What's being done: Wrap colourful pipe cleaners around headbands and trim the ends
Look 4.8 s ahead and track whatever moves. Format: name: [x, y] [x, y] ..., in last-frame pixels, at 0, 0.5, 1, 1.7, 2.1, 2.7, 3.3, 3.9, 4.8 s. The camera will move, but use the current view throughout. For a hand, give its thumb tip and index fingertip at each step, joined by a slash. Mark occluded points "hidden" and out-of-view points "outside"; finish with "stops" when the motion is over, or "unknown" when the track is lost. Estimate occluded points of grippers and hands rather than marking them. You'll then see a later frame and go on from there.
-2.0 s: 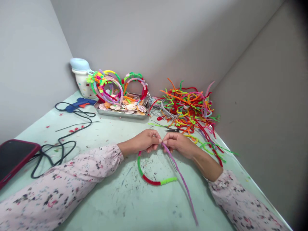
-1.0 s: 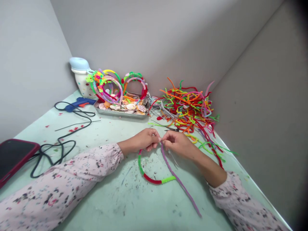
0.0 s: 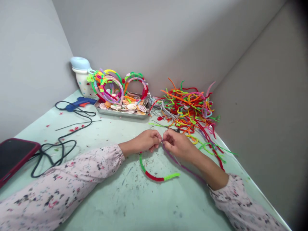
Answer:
headband wrapped in pink, green and red: [141, 162] [141, 162] [141, 159] [144, 160] [143, 161] [139, 160] [141, 161] [147, 159] [145, 160]
purple pipe cleaner: [185, 168] [163, 142] [169, 143] [164, 134] [164, 135] [162, 138] [162, 135] [181, 120] [188, 118]
left hand: [161, 142]/[161, 142] [159, 142]/[161, 142] [161, 136]/[161, 137] [161, 136]/[160, 138] [163, 137]/[160, 139] [162, 140]/[160, 140] [162, 138]/[161, 138] [161, 134]/[161, 136] [161, 134]/[162, 136]
right hand: [166, 143]/[164, 142] [166, 144]/[164, 145] [169, 138]/[165, 137] [164, 138]/[162, 136] [165, 140]/[162, 138] [168, 141]/[161, 139] [168, 139]/[162, 134] [163, 138]/[162, 134] [167, 138]/[165, 135]

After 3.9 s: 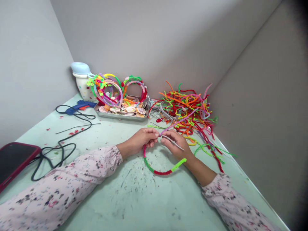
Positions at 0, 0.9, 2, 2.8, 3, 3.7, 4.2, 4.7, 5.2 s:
headband wrapped in pink, green and red: [146, 161] [144, 162] [144, 162] [147, 164] [148, 165] [151, 166] [151, 164] stops
purple pipe cleaner: [179, 121] [185, 120] [186, 116] [180, 112] [183, 115] [186, 117] [179, 116] [178, 141] [178, 163]

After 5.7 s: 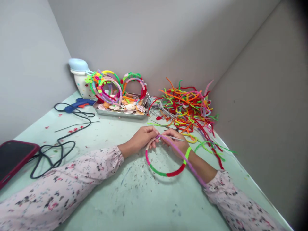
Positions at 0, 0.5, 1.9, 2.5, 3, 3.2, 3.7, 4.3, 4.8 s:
purple pipe cleaner: [184, 158] [181, 166] [177, 165] [178, 164] [174, 162] [174, 161] [173, 164] [170, 164] [171, 159]

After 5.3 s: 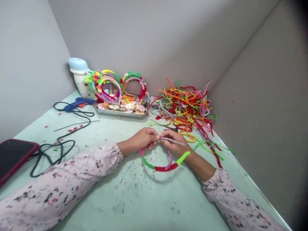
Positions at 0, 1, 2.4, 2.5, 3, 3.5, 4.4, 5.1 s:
headband wrapped in pink, green and red: [144, 160] [143, 158] [145, 156] [145, 158] [146, 161] [144, 162] [139, 158] [141, 151]
purple pipe cleaner: [171, 156] [171, 156] [167, 128] [167, 129] [167, 129] [179, 117] [182, 119] [188, 134]
left hand: [160, 138]/[157, 141] [159, 141]/[158, 140] [159, 130]/[157, 132] [159, 131]/[158, 132] [161, 134]/[158, 135] [161, 135]/[158, 136] [161, 138]/[158, 140] [160, 139]/[158, 140]
right hand: [162, 141]/[161, 139] [164, 141]/[160, 141] [165, 134]/[164, 133] [162, 136]/[160, 135] [162, 136]/[160, 134] [162, 137]/[161, 136] [162, 139]/[160, 139] [164, 140]/[160, 139]

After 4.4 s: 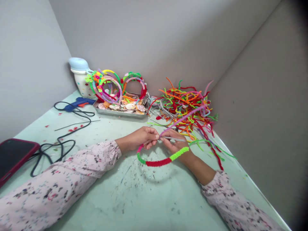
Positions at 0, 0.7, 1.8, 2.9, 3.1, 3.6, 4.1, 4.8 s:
headband wrapped in pink, green and red: [139, 157] [141, 151] [152, 167] [149, 165] [150, 164] [155, 165] [151, 165] [144, 159]
purple pipe cleaner: [182, 119] [189, 134] [189, 150] [182, 147] [184, 147] [184, 158] [180, 158] [174, 153]

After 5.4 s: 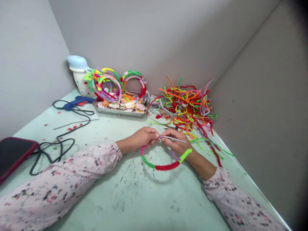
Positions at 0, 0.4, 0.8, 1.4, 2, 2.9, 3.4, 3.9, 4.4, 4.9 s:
headband wrapped in pink, green and red: [144, 159] [143, 158] [141, 155] [139, 154] [144, 155] [146, 162] [148, 163] [149, 161] [146, 161] [150, 160]
purple pipe cleaner: [174, 153] [175, 154] [162, 139] [160, 140] [166, 130] [171, 126] [180, 122] [178, 120] [184, 126] [182, 126]
left hand: [161, 137]/[158, 140] [159, 139]/[157, 142] [160, 140]/[157, 142] [160, 140]/[157, 143] [160, 131]/[160, 134] stops
right hand: [163, 140]/[161, 139] [163, 142]/[161, 138] [164, 140]/[160, 139] [165, 141]/[160, 140] [169, 134]/[169, 132] [166, 135]/[166, 136] [166, 135]/[166, 136] [166, 133]/[166, 136] stops

